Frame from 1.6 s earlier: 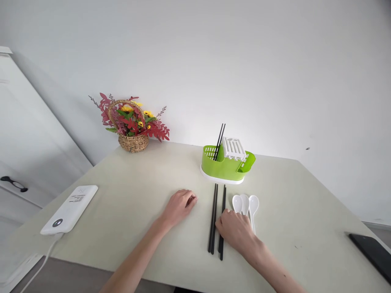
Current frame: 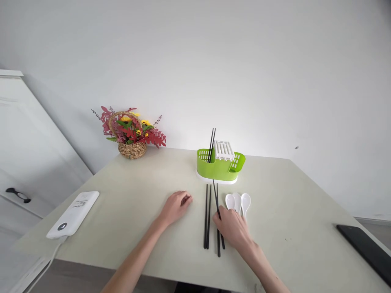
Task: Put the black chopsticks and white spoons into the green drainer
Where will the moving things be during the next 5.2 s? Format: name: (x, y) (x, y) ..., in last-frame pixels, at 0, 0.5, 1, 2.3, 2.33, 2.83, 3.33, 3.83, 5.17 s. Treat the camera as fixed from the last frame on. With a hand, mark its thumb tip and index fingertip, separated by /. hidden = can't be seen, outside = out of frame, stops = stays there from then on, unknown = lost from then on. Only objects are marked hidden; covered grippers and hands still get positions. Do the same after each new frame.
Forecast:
pair of black chopsticks: (218, 218) (201, 216) (204, 209) (212, 145) stops
pair of black chopsticks: (208, 216) (208, 216) (208, 216) (208, 216) (208, 216) (208, 216) (201, 195) (200, 186) (205, 135)
left hand: (193, 197)/(191, 203) (200, 188)/(206, 196) (201, 178)/(204, 189) (208, 140)/(206, 143) (206, 140)/(204, 143) (213, 203)/(206, 201) (198, 199)/(198, 205) (202, 189)/(204, 190) (210, 132)/(204, 133)
right hand: (220, 214)/(220, 223) (201, 217)/(213, 226) (208, 220)/(217, 235) (255, 219)/(254, 228) (255, 219)/(254, 228) (256, 220)/(256, 229) (256, 221)/(256, 229) (243, 220)/(242, 231) (270, 228)/(265, 226)

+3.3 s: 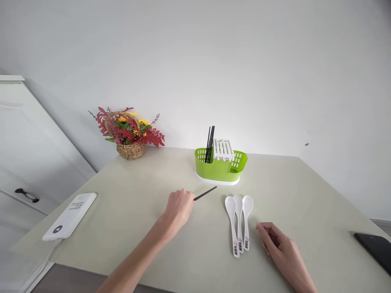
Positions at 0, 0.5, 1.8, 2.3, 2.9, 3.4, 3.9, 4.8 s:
pair of black chopsticks: (197, 198) (194, 190) (201, 134) (206, 142) stops
white spoon: (246, 219) (246, 219) (246, 219) (246, 219) (246, 219) (246, 219) (261, 218) (182, 147)
left hand: (195, 202)/(195, 209) (196, 193)/(199, 194) (206, 130)/(201, 131) (211, 142)/(206, 141) (200, 165)/(199, 169) (215, 198)/(213, 204) (215, 200)/(214, 206) (173, 140)/(174, 139)
right hand: (257, 227)/(258, 236) (241, 228)/(241, 239) (274, 236)/(268, 233) (272, 234)/(267, 233) (270, 233)/(264, 232) (250, 222)/(258, 233) (258, 227)/(261, 242) (264, 235)/(262, 244)

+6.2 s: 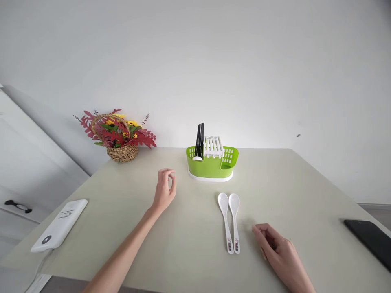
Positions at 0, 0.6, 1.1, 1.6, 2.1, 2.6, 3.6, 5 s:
white spoon: (235, 220) (237, 220) (244, 221) (224, 240) (184, 174) (185, 151) (188, 156) (188, 156)
white spoon: (225, 220) (225, 220) (225, 220) (225, 220) (225, 220) (225, 220) (225, 220) (176, 133)
left hand: (175, 178)/(177, 173) (178, 188)/(180, 188) (181, 189)/(183, 189) (214, 211)/(220, 217) (165, 168)/(169, 165) (173, 149)/(182, 144) (201, 193)/(198, 188) (176, 120)/(168, 111)
right hand: (254, 231)/(255, 240) (239, 220)/(242, 225) (240, 220)/(249, 235) (220, 236)/(235, 258) (236, 229)/(230, 229) (251, 228)/(249, 231) stops

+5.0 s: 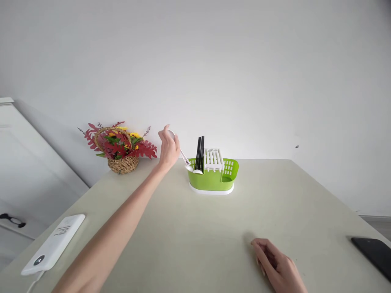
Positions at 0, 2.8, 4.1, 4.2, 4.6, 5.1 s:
green drainer: (212, 176) (212, 176) (216, 179) (222, 178) (250, 174) (256, 171)
white spoon: (178, 147) (183, 165) (225, 156) stops
left hand: (179, 135)/(171, 126) (176, 167)/(182, 159) (171, 204)/(175, 205) stops
right hand: (253, 246)/(254, 253) (254, 247)/(254, 251) (229, 196)/(230, 180) (235, 194)/(237, 178) (261, 190)/(266, 176) (251, 203)/(263, 187)

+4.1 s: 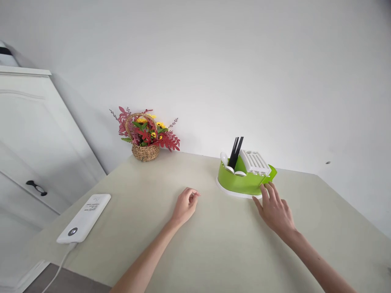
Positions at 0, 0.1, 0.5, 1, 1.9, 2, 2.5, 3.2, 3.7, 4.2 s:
green drainer: (244, 178) (250, 178) (279, 179) (287, 177) stops
left hand: (196, 196)/(200, 198) (196, 196)/(200, 198) (197, 197)/(201, 199) (198, 196)/(202, 199) (205, 188)/(208, 190) (205, 188)/(208, 191) stops
right hand: (256, 197)/(259, 181) (263, 196)/(266, 181) (289, 197)/(295, 184) (279, 209)/(294, 194) (248, 195)/(245, 199) (249, 197)/(246, 201) (252, 201)/(254, 207) (253, 201)/(258, 208) stops

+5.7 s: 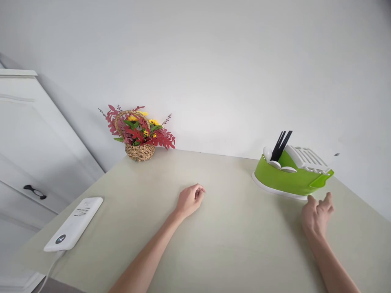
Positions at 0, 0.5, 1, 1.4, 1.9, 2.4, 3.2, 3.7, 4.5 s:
green drainer: (291, 176) (286, 177) (283, 177) (251, 181) (233, 184) stops
pair of black chopsticks: (283, 147) (283, 147) (283, 147) (283, 147) (283, 147) (283, 147) (283, 147) (283, 147) (216, 153)
pair of black chopsticks: (277, 147) (277, 147) (277, 147) (277, 147) (277, 147) (277, 147) (277, 147) (277, 147) (213, 154)
white spoon: (267, 154) (267, 154) (267, 154) (267, 154) (267, 154) (210, 164) stops
pair of black chopsticks: (280, 147) (280, 147) (280, 147) (280, 147) (280, 147) (280, 147) (280, 147) (280, 147) (216, 153)
left hand: (201, 194)/(205, 194) (201, 194)/(205, 194) (201, 194)/(206, 194) (198, 188)/(201, 189) (197, 156)/(201, 154) (211, 158)/(208, 163) (211, 158)/(210, 159) (219, 156)/(217, 148) (218, 128)/(217, 135)

